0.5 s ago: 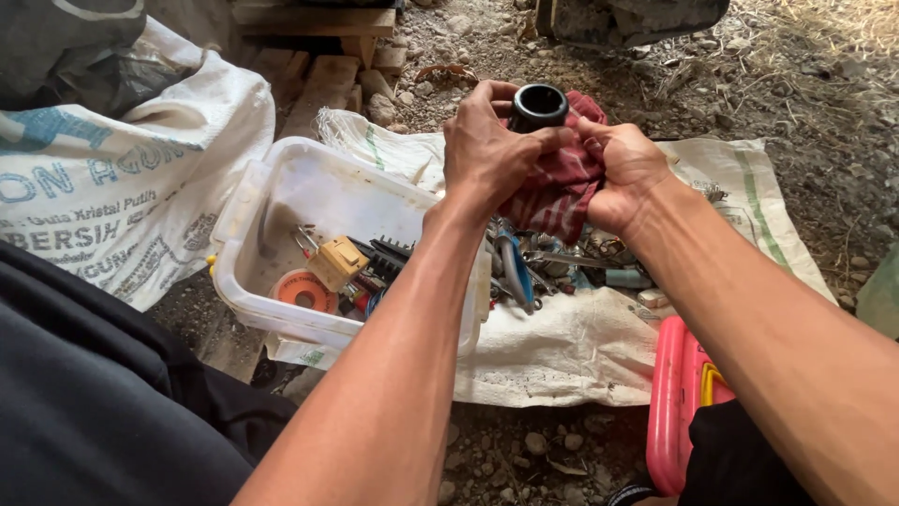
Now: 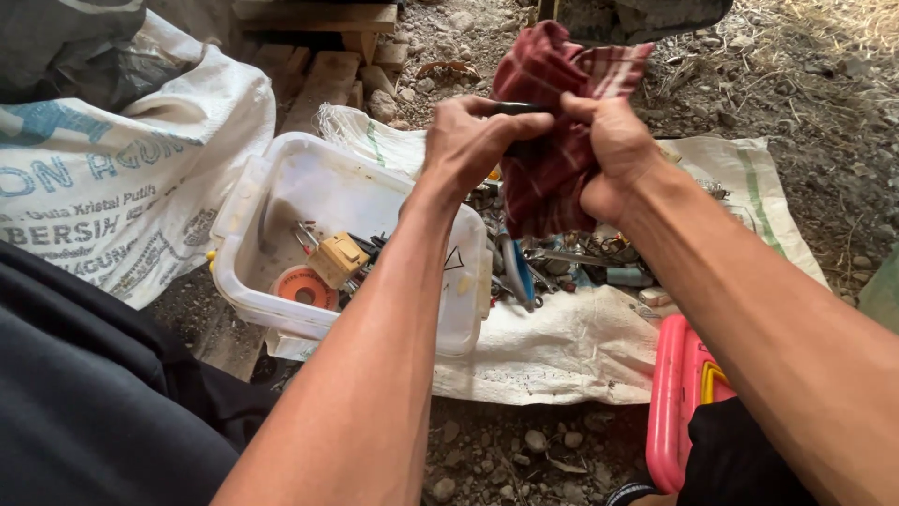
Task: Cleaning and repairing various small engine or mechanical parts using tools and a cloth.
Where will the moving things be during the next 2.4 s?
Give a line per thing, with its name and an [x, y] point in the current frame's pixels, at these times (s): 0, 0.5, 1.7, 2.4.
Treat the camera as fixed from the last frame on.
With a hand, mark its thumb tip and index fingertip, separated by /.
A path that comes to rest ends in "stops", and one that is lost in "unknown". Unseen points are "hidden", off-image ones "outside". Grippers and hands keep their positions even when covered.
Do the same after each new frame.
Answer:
black cylindrical metal part: [517, 110] [484, 109] [503, 141] [490, 120]
red checked cloth: [555, 134] [549, 150] [543, 175] [538, 177]
left hand: [540, 128]/[510, 114] [518, 101]/[474, 125] [503, 107]/[480, 146] [526, 107]/[453, 119]
right hand: [562, 90]/[533, 96] [574, 95]/[535, 99] [569, 125]/[532, 130] [560, 124]/[528, 128]

